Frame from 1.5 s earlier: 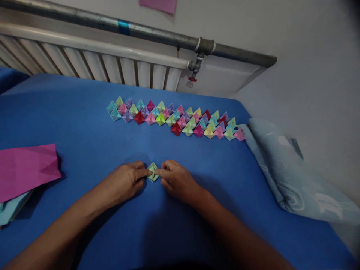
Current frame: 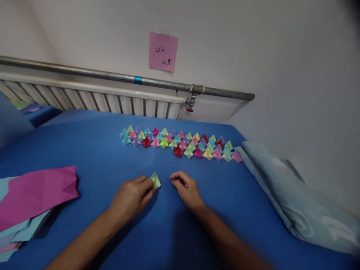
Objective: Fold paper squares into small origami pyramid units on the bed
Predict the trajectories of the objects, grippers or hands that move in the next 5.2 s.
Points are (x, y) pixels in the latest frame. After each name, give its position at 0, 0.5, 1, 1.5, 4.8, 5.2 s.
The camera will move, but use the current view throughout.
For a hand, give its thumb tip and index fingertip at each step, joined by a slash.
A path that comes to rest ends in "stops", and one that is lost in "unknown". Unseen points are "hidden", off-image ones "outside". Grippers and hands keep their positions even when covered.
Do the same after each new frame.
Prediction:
light green origami unit: (155, 181) (139, 152) (139, 147) stops
left hand: (152, 188)/(150, 193) (136, 157)/(137, 160) (138, 152)/(137, 150) (139, 152)/(137, 151) unknown
right hand: (174, 179)/(170, 180) (172, 177)/(168, 179) (172, 177)/(168, 180) (172, 178)/(167, 180) (170, 178)/(165, 180) (165, 182)/(163, 181)

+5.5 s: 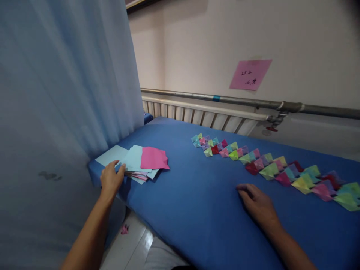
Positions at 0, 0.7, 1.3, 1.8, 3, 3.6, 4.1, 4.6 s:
light blue paper square: (133, 157) (156, 177) (193, 207) (208, 219) (245, 251) (243, 242) (241, 239) (243, 239)
right hand: (240, 189)/(235, 188) (239, 188)/(235, 188) (238, 193)/(234, 191) (239, 227)/(236, 201) outside/(285, 267) (277, 269)/(274, 242) (274, 259)/(267, 258) (275, 258)/(266, 256)

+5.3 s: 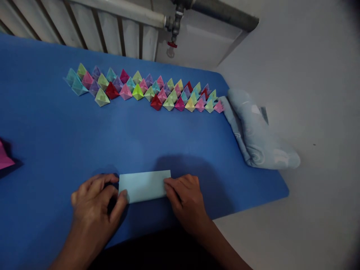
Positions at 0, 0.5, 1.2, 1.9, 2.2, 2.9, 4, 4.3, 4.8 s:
left hand: (124, 189)/(119, 201) (123, 189)/(118, 201) (123, 190)/(120, 184) (121, 191)/(128, 180) (121, 192)/(126, 181) (122, 193)/(126, 182) (125, 193)/(127, 182) (138, 194)/(128, 187) (148, 196)/(131, 185)
right hand: (168, 183)/(163, 183) (167, 183)/(162, 181) (167, 184)/(163, 183) (166, 184)/(163, 183) (165, 184)/(162, 182) (166, 184)/(162, 182) (167, 184)/(163, 183) (166, 184)/(162, 181) (155, 215)/(152, 198)

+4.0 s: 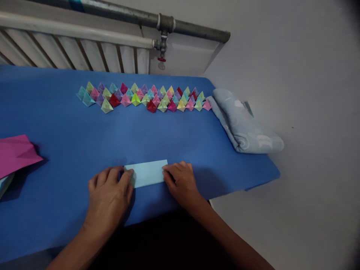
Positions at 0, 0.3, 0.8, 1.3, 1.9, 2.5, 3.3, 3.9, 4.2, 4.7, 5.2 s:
light blue paper square: (146, 173) (147, 173) (149, 173) (146, 174) (147, 174) (146, 184) (139, 194) (144, 189) (145, 189) (144, 186) (143, 184)
left hand: (130, 178)/(131, 171) (141, 178)/(132, 174) (150, 180)/(135, 173) (127, 183)/(120, 176) (143, 196)/(150, 186) (137, 197)/(142, 188) (139, 216)/(144, 197) (145, 206)/(150, 202) (147, 206)/(151, 202) (146, 205)/(149, 203) (147, 200)/(147, 200)
right hand: (165, 170)/(162, 170) (164, 170)/(162, 169) (156, 194)/(153, 182) (166, 197)/(161, 182) (173, 195)/(169, 183) (160, 178)/(155, 165) (156, 216)/(147, 202) (170, 193)/(165, 192) (172, 194)/(169, 193) (172, 194)/(167, 192) (170, 190)/(169, 192)

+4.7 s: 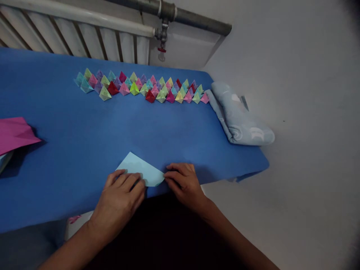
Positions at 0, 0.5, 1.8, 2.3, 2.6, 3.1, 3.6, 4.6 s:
left hand: (142, 185)/(146, 184) (143, 180)/(144, 182) (141, 174)/(139, 178) (140, 175)/(140, 173) (138, 179)/(160, 174) (126, 193)/(144, 182) (122, 196)/(139, 185) (126, 180)/(131, 177)
right hand: (167, 177)/(163, 176) (165, 173)/(165, 175) (165, 171)/(165, 175) (165, 172)/(166, 174) (165, 172)/(166, 172) (166, 172)/(165, 172) (167, 172)/(162, 169) (162, 169)/(162, 157)

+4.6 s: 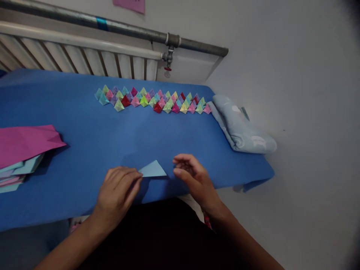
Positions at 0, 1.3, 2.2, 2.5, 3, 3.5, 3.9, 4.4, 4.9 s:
left hand: (139, 179)/(143, 177) (150, 186)/(155, 183) (150, 187)/(155, 185) (152, 182)/(154, 183) (152, 180)/(152, 182) (153, 177)/(153, 180) stops
right hand: (171, 170)/(171, 160) (169, 176)/(162, 165) (174, 177)/(168, 176) (172, 174)/(170, 175) (172, 173)/(170, 174) (172, 171)/(171, 174) stops

